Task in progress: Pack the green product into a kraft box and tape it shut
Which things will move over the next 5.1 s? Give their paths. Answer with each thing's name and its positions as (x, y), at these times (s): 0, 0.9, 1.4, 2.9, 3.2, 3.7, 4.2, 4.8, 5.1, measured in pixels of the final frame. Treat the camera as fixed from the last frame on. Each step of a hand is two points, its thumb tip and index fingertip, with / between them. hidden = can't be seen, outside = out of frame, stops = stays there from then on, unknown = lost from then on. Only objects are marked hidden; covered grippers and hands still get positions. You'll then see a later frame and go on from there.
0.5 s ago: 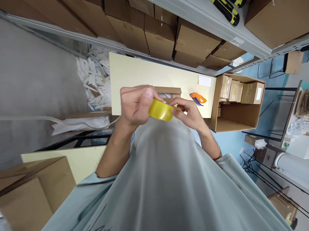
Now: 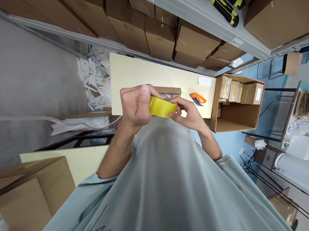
left hand: (140, 85)/(164, 100) (126, 78)/(159, 92) (118, 74)/(148, 100) (122, 71)/(154, 92) (127, 67)/(150, 97) (128, 73)/(156, 100) (127, 74)/(157, 99) (140, 80)/(157, 103) (136, 79)/(157, 101)
right hand: (167, 115)/(165, 107) (170, 115)/(171, 110) (166, 118)/(168, 111) (175, 107)/(171, 107) (171, 108)/(172, 111) (171, 114)/(166, 107) (170, 117)/(168, 110) (166, 114)/(167, 111) (163, 115)/(166, 107)

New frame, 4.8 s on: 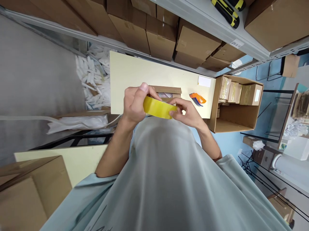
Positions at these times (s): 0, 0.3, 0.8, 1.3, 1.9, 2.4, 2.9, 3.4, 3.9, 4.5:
yellow roll of packing tape: (159, 108) (158, 106) (159, 107) (162, 103) (160, 107) (160, 104) (161, 106) (161, 103) (163, 106) (160, 99)
left hand: (142, 78)/(158, 102) (139, 77)/(159, 100) (142, 80)/(162, 102) (128, 68)/(157, 93) (155, 86)/(155, 103) (140, 79)/(154, 98) (156, 89)/(155, 102) (145, 80)/(158, 97) (154, 85)/(159, 103) (132, 68)/(155, 90)
right hand: (166, 113)/(168, 110) (164, 115)/(167, 106) (168, 117)/(168, 108) (175, 113)/(175, 109) (168, 112)/(168, 106) (170, 114)/(172, 108) (167, 112)/(168, 107) (171, 109)/(171, 104) (167, 111)/(169, 107) (174, 110)/(170, 106)

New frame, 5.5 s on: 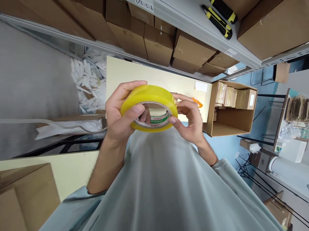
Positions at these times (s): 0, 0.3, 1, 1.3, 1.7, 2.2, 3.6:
yellow roll of packing tape: (149, 108) (150, 111) (155, 115) (157, 116) (160, 124) (156, 123) (160, 126)
left hand: (145, 106)/(145, 88) (147, 109)/(146, 91) (148, 121)/(140, 98) (142, 114)/(140, 103) (148, 132)/(144, 109) (146, 136)/(136, 107) (155, 130)/(147, 112)
right hand: (163, 120)/(172, 105) (163, 122)/(166, 104) (170, 117)/(172, 100) (171, 121)/(176, 102) (169, 133)/(173, 107) (163, 138)/(178, 111) (164, 131)/(170, 109)

